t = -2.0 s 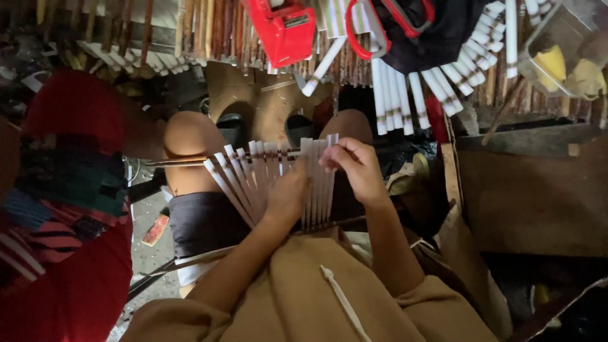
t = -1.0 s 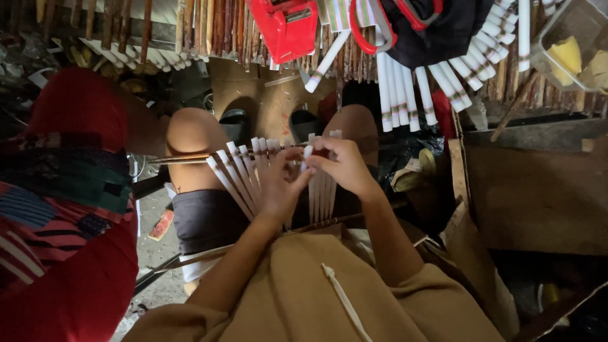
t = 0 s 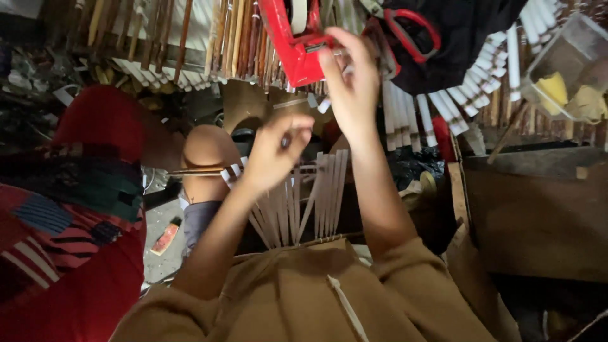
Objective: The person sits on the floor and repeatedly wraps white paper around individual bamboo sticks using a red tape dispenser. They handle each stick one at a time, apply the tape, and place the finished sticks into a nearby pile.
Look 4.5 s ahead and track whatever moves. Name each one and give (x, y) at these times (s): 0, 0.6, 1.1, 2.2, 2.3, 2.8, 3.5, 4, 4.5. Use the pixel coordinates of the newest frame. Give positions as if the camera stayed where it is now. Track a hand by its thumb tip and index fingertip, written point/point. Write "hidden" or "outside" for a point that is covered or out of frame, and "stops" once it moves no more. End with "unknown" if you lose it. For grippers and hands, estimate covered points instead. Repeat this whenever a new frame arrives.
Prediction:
left hand: (308, 132)/(313, 122) (303, 93)/(315, 74) (303, 90)/(313, 73) (329, 193)/(331, 187) (317, 194)/(317, 199) (325, 184)/(324, 161) (316, 198)/(307, 182) (305, 172)/(296, 155) (284, 153)/(291, 131)
right hand: (323, 53)/(329, 31) (327, 49)/(345, 71) (312, 59)/(343, 16) (353, 157)/(349, 165) (357, 156)/(353, 157) (339, 166)/(346, 165) (319, 174)/(322, 171) (294, 206)/(317, 124) (281, 182)/(298, 130)

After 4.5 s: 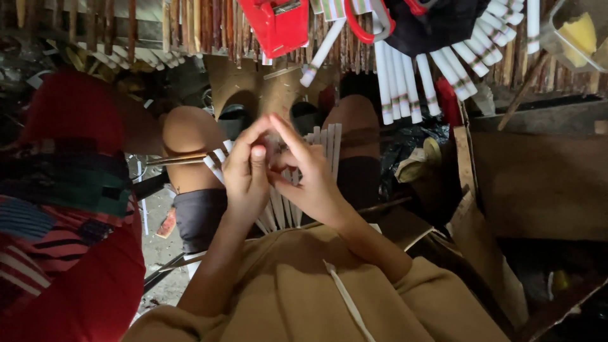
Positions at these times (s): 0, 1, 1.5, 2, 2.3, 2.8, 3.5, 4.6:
bamboo stick with fanned white paper tubes: (281, 195) (279, 179) (278, 181) (281, 189) (275, 191) stops
left hand: (260, 143)/(266, 116) (315, 163)/(320, 138) (321, 166)/(309, 147) (309, 177)/(306, 167) (302, 169)/(306, 141) (274, 40)/(259, 8) (273, 41)/(258, 10) (274, 144)/(298, 151)
right hand: (262, 173)/(272, 115) (339, 142)/(345, 137) (310, 156)/(316, 152) (301, 170)/(306, 156) (273, 170)/(269, 115) outside/(299, 4) (269, 11)/outside (309, 138)/(309, 131)

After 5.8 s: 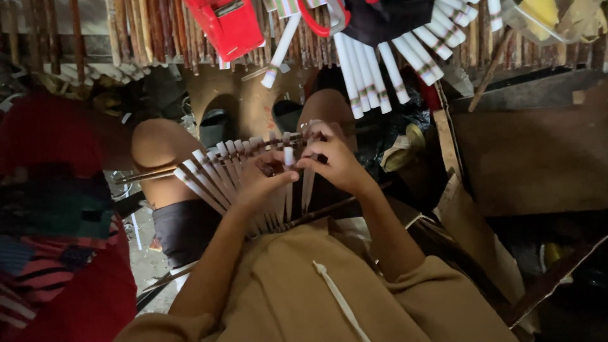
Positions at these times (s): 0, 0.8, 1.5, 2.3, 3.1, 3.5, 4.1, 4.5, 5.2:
left hand: (307, 174)/(295, 159) (242, 142)/(246, 130) (255, 152)/(272, 143) (322, 160)/(317, 131) (312, 168)/(308, 152) (295, 171)/(297, 144) (229, 43)/(202, 12) (188, 71)/(184, 42) (267, 124)/(286, 111)
right hand: (298, 163)/(307, 161) (257, 181)/(259, 118) (286, 146)/(278, 144) (330, 135)/(331, 126) (307, 154)/(309, 143) (270, 158)/(279, 105) (227, 19)/(264, 41) (246, 90)/(250, 107) (305, 132)/(306, 125)

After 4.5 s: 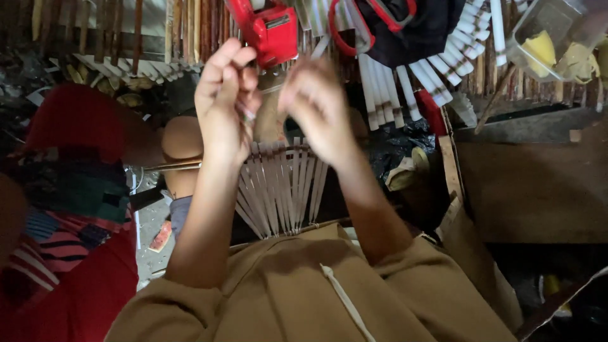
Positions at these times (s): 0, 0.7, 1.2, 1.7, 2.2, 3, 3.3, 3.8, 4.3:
bamboo stick with fanned white paper tubes: (275, 192) (275, 192) (271, 184) (267, 184) (272, 185) (278, 194) (276, 187) (161, 120) hidden
left hand: (235, 69)/(238, 44) (294, 124)/(310, 115) (333, 170)/(343, 134) (343, 166)/(330, 163) (329, 178)/(320, 162) (232, 202)/(224, 216) (232, 257)/(205, 268) (27, 109)/(27, 161) outside
right hand: (284, 89)/(285, 104) (326, 135)/(328, 129) (364, 146)/(365, 143) (338, 154)/(340, 146) (325, 159)/(330, 153) (341, 234)/(348, 229) (351, 187)/(366, 184) (322, 166)/(332, 136) (326, 163)/(323, 163)

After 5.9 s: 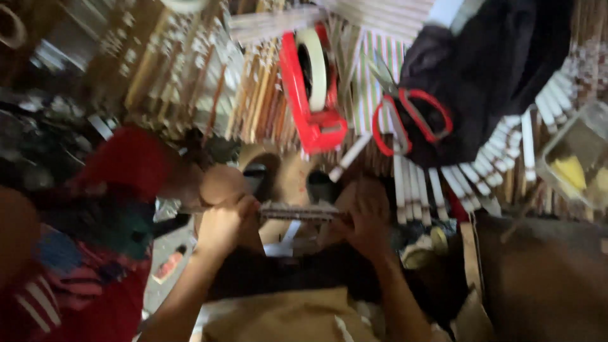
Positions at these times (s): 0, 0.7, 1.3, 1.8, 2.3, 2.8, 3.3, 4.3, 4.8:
bamboo stick with a row of white paper tubes: (296, 215) (311, 240) (308, 256) (308, 256) (308, 256) (308, 256) (308, 256) (312, 260) (305, 263)
left hand: (247, 199)/(241, 203) (250, 294)/(241, 292) (320, 152)/(300, 117) (319, 148)/(306, 115) (277, 244)/(277, 229) (251, 238)/(240, 242) (244, 228)/(260, 200) (263, 235)/(252, 216) (269, 233)/(257, 220)
right hand: (336, 216)/(349, 206) (358, 292)/(365, 293) (341, 124)/(339, 113) (335, 134)/(351, 152) (318, 97)/(342, 55) (332, 153)/(360, 127) (263, 243)/(273, 256) (279, 216)/(287, 216) (260, 225)/(270, 219)

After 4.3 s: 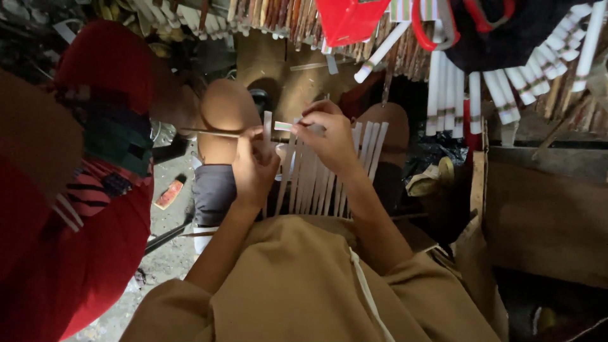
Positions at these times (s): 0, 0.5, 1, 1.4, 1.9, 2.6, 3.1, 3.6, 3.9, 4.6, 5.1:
left hand: (270, 153)/(259, 130) (279, 147)/(265, 132) (265, 158)/(265, 143) (225, 129)/(220, 118) (214, 127)/(234, 110) (285, 150)/(278, 127) (297, 149)/(285, 132) (278, 158)/(291, 140) (247, 102)/(246, 90) (347, 31)/outside (346, 32)/outside
right hand: (291, 127)/(298, 129) (270, 136)/(280, 130) (261, 151)/(275, 147) (232, 157)/(243, 84) (242, 156)/(243, 98) (305, 126)/(304, 119) (282, 138)/(289, 137) (270, 165)/(271, 124) (354, 42)/(371, 3) (378, 5)/(395, 32) (367, 3)/outside

